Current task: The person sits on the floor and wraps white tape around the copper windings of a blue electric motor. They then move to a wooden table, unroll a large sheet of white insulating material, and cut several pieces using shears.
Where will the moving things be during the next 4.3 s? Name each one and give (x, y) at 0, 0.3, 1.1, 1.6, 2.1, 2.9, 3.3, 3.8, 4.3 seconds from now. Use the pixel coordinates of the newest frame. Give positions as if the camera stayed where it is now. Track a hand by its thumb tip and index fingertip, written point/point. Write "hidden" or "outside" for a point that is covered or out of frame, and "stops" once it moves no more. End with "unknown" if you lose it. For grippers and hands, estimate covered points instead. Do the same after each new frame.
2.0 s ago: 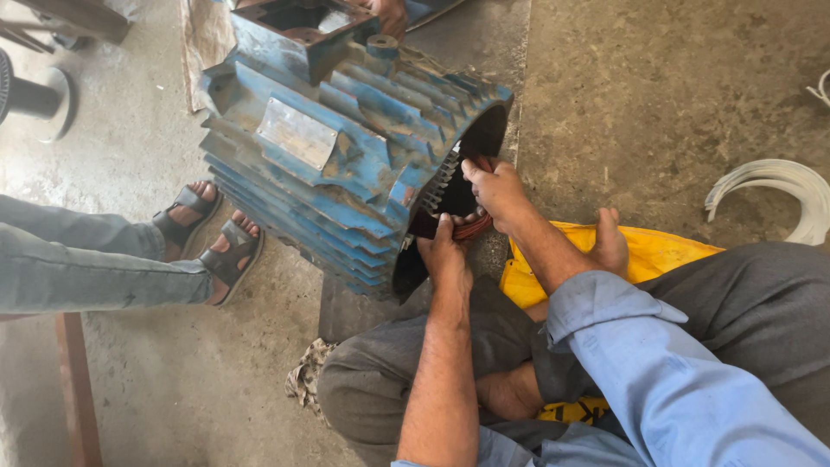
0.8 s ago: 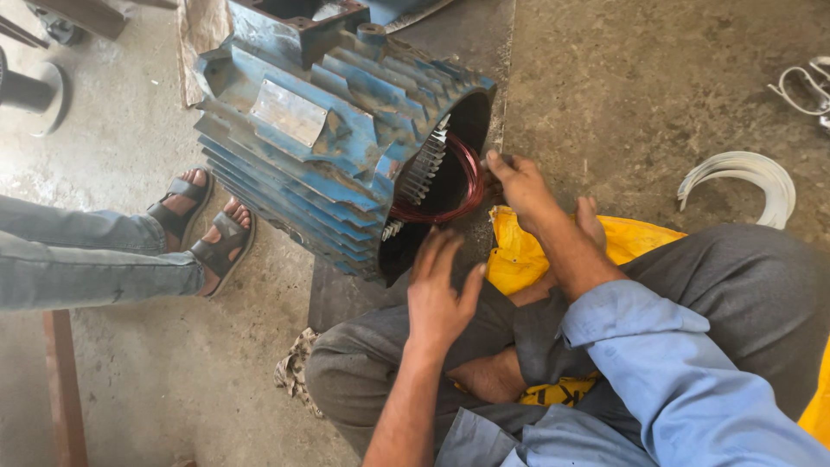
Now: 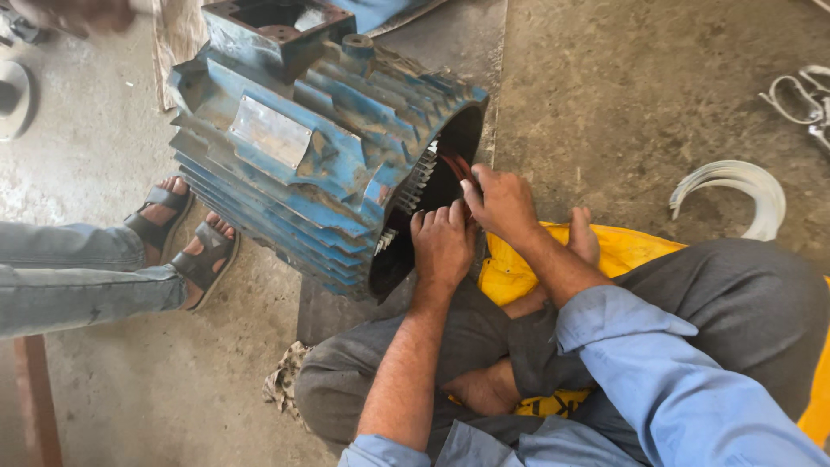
large silver-handled shears: (811, 114) (811, 114) (811, 114) (811, 114) (811, 114) (827, 141) outside outside outside
curved white insulation strip: hidden hidden hidden hidden hidden hidden hidden (788, 187) (762, 182)
left hand: (476, 218)/(463, 206) (476, 224)/(461, 203) (480, 261)/(457, 220) (480, 260)/(459, 220) (495, 228)/(481, 207) (644, 212)/(636, 192) (674, 206)/(669, 188) (751, 198)/(783, 178) (774, 170)/(764, 163)
right hand: (463, 181)/(475, 176) (472, 187)/(480, 193) (618, 202)/(607, 177) (820, 136)/(813, 131) outside outside outside outside outside

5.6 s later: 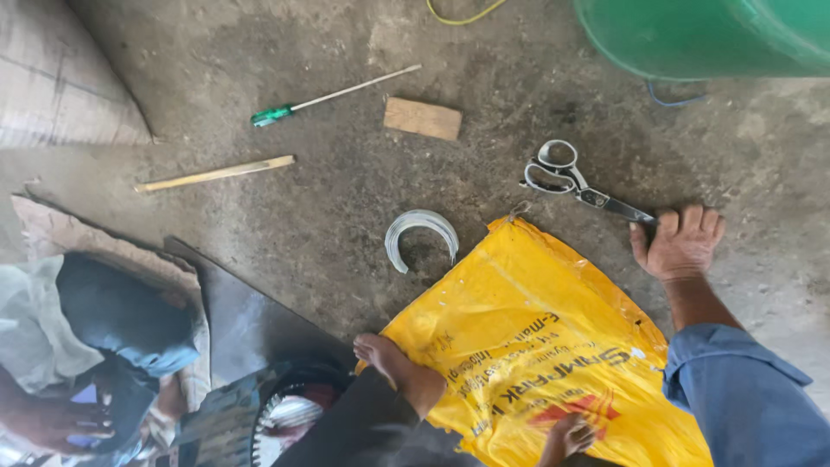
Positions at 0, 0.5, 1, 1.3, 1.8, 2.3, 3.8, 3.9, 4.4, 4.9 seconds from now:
large silver-handled shears: (590, 196) (564, 206) outside hidden hidden hidden outside outside outside outside
left hand: (263, 431)/(248, 413) outside outside unknown
right hand: (631, 227)/(661, 217) (606, 252)/(631, 244) outside outside unknown

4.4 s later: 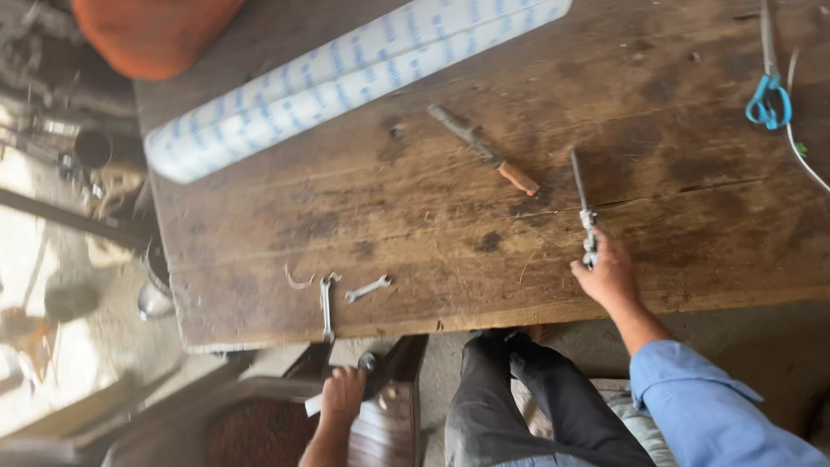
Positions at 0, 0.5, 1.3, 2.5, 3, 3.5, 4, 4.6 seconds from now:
large silver-handled shears: (586, 217) (581, 220) (580, 226) (618, 223) stops
curved white insulation strip: (315, 403) hidden hidden (297, 297) (312, 214) (328, 128) (339, 271) hidden
roll of white insulation paper with blue print: (357, 80) (357, 80) (357, 80) (357, 80) (357, 80) (346, 69) (369, 159) (368, 203)
wooden-handled knife: (485, 152) (485, 152) (485, 152) (481, 152) (539, 185) (598, 185) stops
short steel wrench: (368, 288) (368, 288) (368, 288) (356, 272) (273, 260) hidden hidden hidden
long steel wrench: (327, 309) (327, 309) (327, 309) (340, 276) (248, 291) (260, 275) (273, 259) (273, 259)
brown plastic chair: (292, 418) (332, 384) hidden hidden hidden hidden hidden hidden
left hand: (354, 386)/(357, 374) (335, 348)/(328, 325) (352, 313)/(340, 294) (351, 284)/(349, 273) (273, 253)/(259, 237) (345, 107)/(327, 76) (367, 239)/(364, 242) (380, 252)/(371, 204)
right hand: (572, 262)/(595, 228) (555, 261)/(580, 235) (553, 265)/(579, 249) (523, 182)/(541, 172) (569, 234)/(585, 241) (592, 215)/(634, 208) (458, 300)/(495, 290) (448, 321)/(447, 321)

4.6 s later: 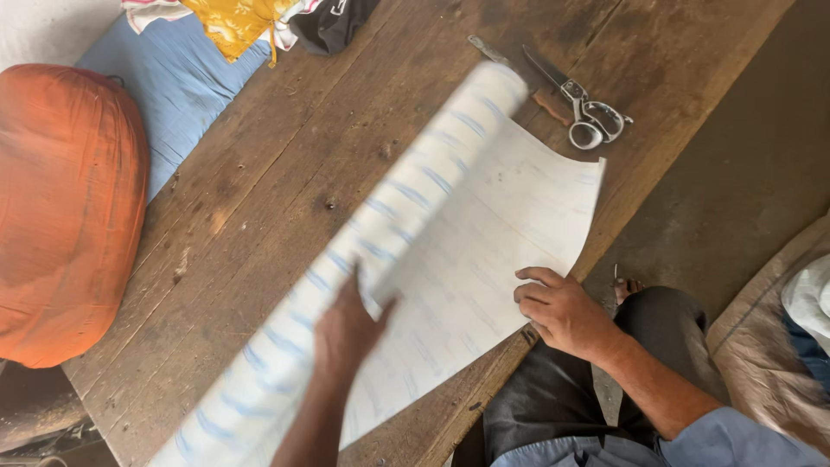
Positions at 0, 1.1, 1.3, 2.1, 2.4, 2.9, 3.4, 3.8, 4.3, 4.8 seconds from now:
curved white insulation strip: hidden (518, 254) (519, 252) (530, 186) (500, 205) (490, 228) (528, 194) (505, 210) (517, 217) (522, 218)
roll of white insulation paper with blue print: (350, 272) (329, 280) (355, 276) (322, 276) (330, 232) (334, 253) (321, 273) (323, 250) (336, 250) (349, 239)
left hand: (394, 296)/(350, 261) (485, 334)/(452, 269) (465, 331)/(460, 315) (357, 298)/(358, 282) (340, 280)/(335, 264) (403, 290)/(383, 286) (446, 258)/(428, 241) (439, 243)/(423, 229) (498, 201)/(475, 191) (506, 192)/(495, 191)
right hand: (531, 316)/(530, 313) (545, 257)/(542, 252) (547, 252)/(544, 255) (543, 197)/(528, 201) (504, 209)/(503, 220) (512, 237)/(508, 229) (551, 203)/(554, 183) (506, 245)/(507, 221) (502, 255)/(520, 235) (516, 255)/(537, 237)

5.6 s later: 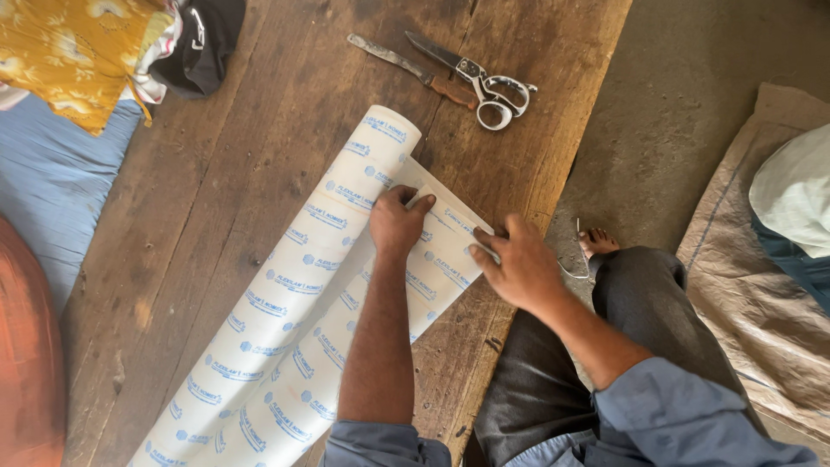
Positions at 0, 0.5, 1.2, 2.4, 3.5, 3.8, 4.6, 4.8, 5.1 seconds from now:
curved white insulation strip: (456, 219) (441, 182) (466, 144) (461, 144) (432, 149) (462, 135) (428, 124) (415, 130) (408, 123)
roll of white insulation paper with blue print: (279, 296) (276, 273) (286, 255) (276, 253) (264, 263) (271, 242) (275, 249) (272, 253) (277, 260)
left hand: (432, 198)/(414, 193) (413, 181)/(399, 177) (401, 171)/(385, 170) (400, 168)/(381, 165) (402, 165)/(385, 162) (400, 165)/(383, 160) (402, 168)/(383, 164) (402, 167)/(387, 164) (399, 164)/(386, 153)
right hand: (471, 252)/(485, 235) (467, 246)/(469, 233) (422, 253)/(431, 225) (427, 256)/(444, 224) (424, 256)/(443, 225) (425, 255)/(443, 225) (448, 256)/(451, 231) (445, 256)/(450, 229) (450, 224)/(454, 202)

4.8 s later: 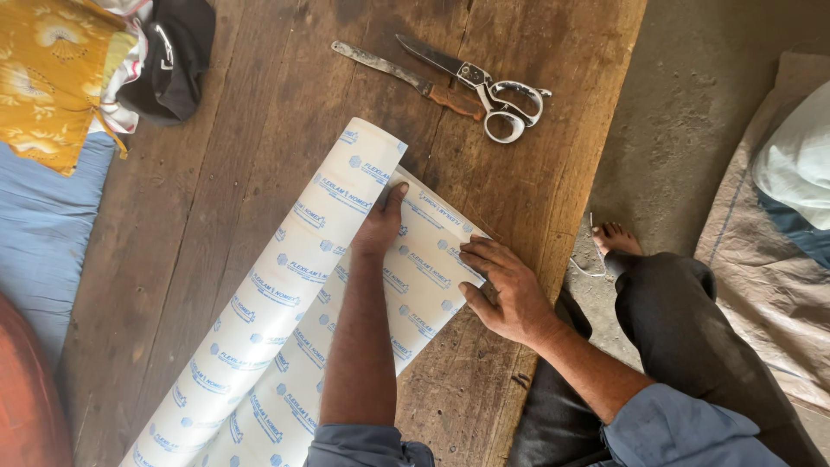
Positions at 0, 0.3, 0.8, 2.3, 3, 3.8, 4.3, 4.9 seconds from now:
curved white insulation strip: (438, 214) (437, 195) (462, 175) (431, 119) outside stops
roll of white insulation paper with blue print: (272, 298) (279, 303) (272, 314) (314, 285) (334, 298) (323, 293) (317, 295) (326, 292)
left hand: (405, 186)/(387, 182) (401, 182)/(385, 169) (405, 180)/(396, 170) (365, 124)/(339, 117) (475, 233)/(464, 183) (452, 237)/(437, 173) (452, 232)/(436, 172) (456, 209)/(441, 164)
right hand: (462, 287)/(465, 256) (464, 250)/(466, 224) (476, 215)/(492, 186) (484, 200)/(496, 183) (485, 199)/(497, 184) (484, 199)/(498, 185) (483, 201)/(495, 187) (485, 189)/(501, 188)

